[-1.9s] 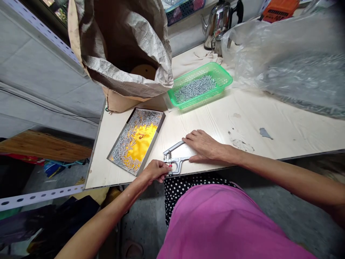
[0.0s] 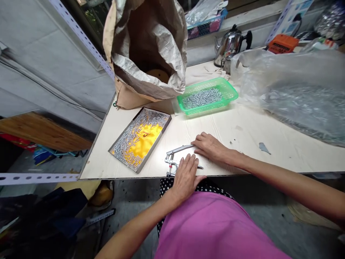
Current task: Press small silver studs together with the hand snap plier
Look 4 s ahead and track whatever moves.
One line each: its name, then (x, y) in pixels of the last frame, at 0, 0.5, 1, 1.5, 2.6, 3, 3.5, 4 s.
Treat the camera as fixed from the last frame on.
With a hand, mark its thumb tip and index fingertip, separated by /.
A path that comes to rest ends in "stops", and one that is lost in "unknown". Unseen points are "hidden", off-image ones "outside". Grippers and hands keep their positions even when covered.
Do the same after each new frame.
silver hand snap plier: (177, 160) (180, 147) (177, 161) stops
left hand: (204, 177)/(201, 161) (208, 182)/(200, 165) (170, 154)/(173, 152) (137, 143)/(139, 144) (170, 163)/(167, 166) (175, 166)/(169, 170) (175, 169)/(167, 172) (172, 170)/(167, 172)
right hand: (194, 149)/(195, 146) (172, 168)/(174, 167) (166, 122)/(163, 124) (183, 134)/(181, 133) (192, 165)/(191, 166) (192, 165)/(193, 166) (192, 163)/(193, 167) (193, 162)/(193, 166)

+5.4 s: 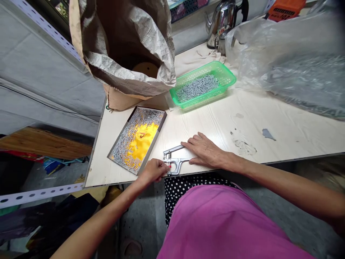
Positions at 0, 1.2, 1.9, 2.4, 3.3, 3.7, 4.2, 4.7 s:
silver hand snap plier: (177, 158) (186, 153) (173, 154) (178, 144) (172, 155) (174, 151) (177, 150) (177, 150)
left hand: (171, 166)/(165, 174) (193, 154)/(187, 153) (208, 173)/(202, 157) (193, 169)/(199, 159) (130, 146)/(129, 151) (131, 150)/(134, 152) (170, 157)/(168, 161) (175, 160)/(167, 165)
right hand: (190, 161)/(182, 145) (195, 150)/(196, 153) (184, 132)/(185, 133) (164, 164)/(166, 164) (177, 98)/(176, 90) (188, 156)/(186, 156) (191, 153)/(191, 155) (192, 153)/(191, 155)

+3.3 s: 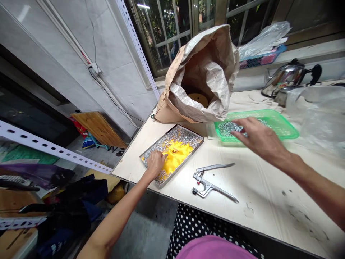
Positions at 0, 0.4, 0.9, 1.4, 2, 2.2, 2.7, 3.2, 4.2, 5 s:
silver hand snap plier: (207, 183) (209, 180) (210, 179) (211, 179) (209, 186) (209, 187) (212, 188) (226, 188) (211, 185) (210, 189)
left hand: (166, 155)/(162, 159) (164, 158)/(165, 161) (202, 184)/(197, 186) (206, 189)/(196, 190) (207, 200)/(197, 200) (208, 200)/(198, 201) (208, 194)/(205, 188) (225, 197)/(225, 179) (247, 226)/(243, 204) (172, 164)/(174, 163)
right hand: (232, 132)/(231, 124) (222, 192)/(219, 191) (225, 190)/(224, 193) (227, 191)/(224, 193) (224, 203)/(216, 169) (224, 201)/(217, 169) (223, 196)/(224, 185) (232, 195)/(230, 182) (229, 171)/(230, 171) (203, 162)/(199, 162)

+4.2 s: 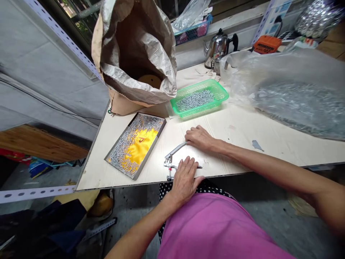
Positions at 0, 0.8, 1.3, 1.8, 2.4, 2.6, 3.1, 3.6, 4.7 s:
silver hand snap plier: (176, 160) (171, 164) (171, 164) (175, 160) (176, 160) (176, 160) (176, 161) (177, 161) (185, 159)
left hand: (204, 178)/(199, 164) (135, 155)/(138, 154) (131, 143)/(134, 145) (160, 167)/(161, 167) (172, 169)/(169, 173) (171, 170)/(167, 174) (170, 172)/(166, 175) (172, 174)/(168, 176) (186, 167)/(185, 149)
right hand: (187, 142)/(189, 142) (162, 143)/(160, 144) (178, 140)/(177, 139) (186, 163)/(187, 165) (190, 163)/(188, 166) (190, 163)/(188, 167) (190, 164)/(187, 167) (188, 168)/(180, 148) (193, 168)/(188, 152)

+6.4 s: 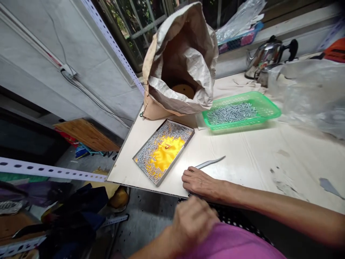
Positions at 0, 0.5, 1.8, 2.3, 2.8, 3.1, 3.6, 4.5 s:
silver hand snap plier: (202, 168) (202, 168) (208, 179) (209, 180) (210, 180) (208, 180) (208, 180) (221, 177)
left hand: (213, 218)/(216, 217) (156, 150)/(156, 152) (198, 187)/(192, 190) (197, 189)/(190, 192) (199, 190)/(190, 192) (199, 190)/(191, 192) (199, 190)/(190, 192) (221, 185)/(218, 172)
right hand: (186, 191)/(190, 192) (233, 103)/(232, 96) (215, 188)/(217, 190) (216, 188)/(218, 191) (215, 190)/(213, 177) (216, 192)/(210, 162) (216, 187)/(208, 167) (226, 181)/(222, 169)

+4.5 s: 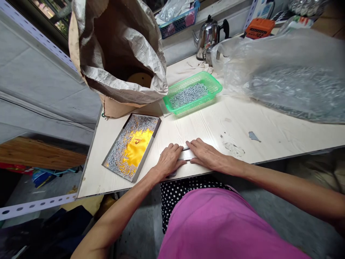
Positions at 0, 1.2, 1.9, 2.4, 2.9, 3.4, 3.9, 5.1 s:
silver hand snap plier: (182, 156) (170, 158) (167, 166) (169, 157) (172, 155) (171, 158) stops
left hand: (187, 162)/(184, 152) (204, 171)/(199, 158) (204, 178)/(197, 157) (141, 131)/(141, 132) (141, 133)/(142, 136) (166, 164)/(166, 168) (167, 166)/(165, 173) (173, 170)/(168, 178)
right hand: (190, 158)/(186, 149) (174, 139)/(172, 138) (150, 149)/(148, 153) (173, 141)/(169, 139) (186, 158)/(183, 162) (185, 158)/(183, 160) (187, 158)/(183, 160) (186, 162)/(180, 146)

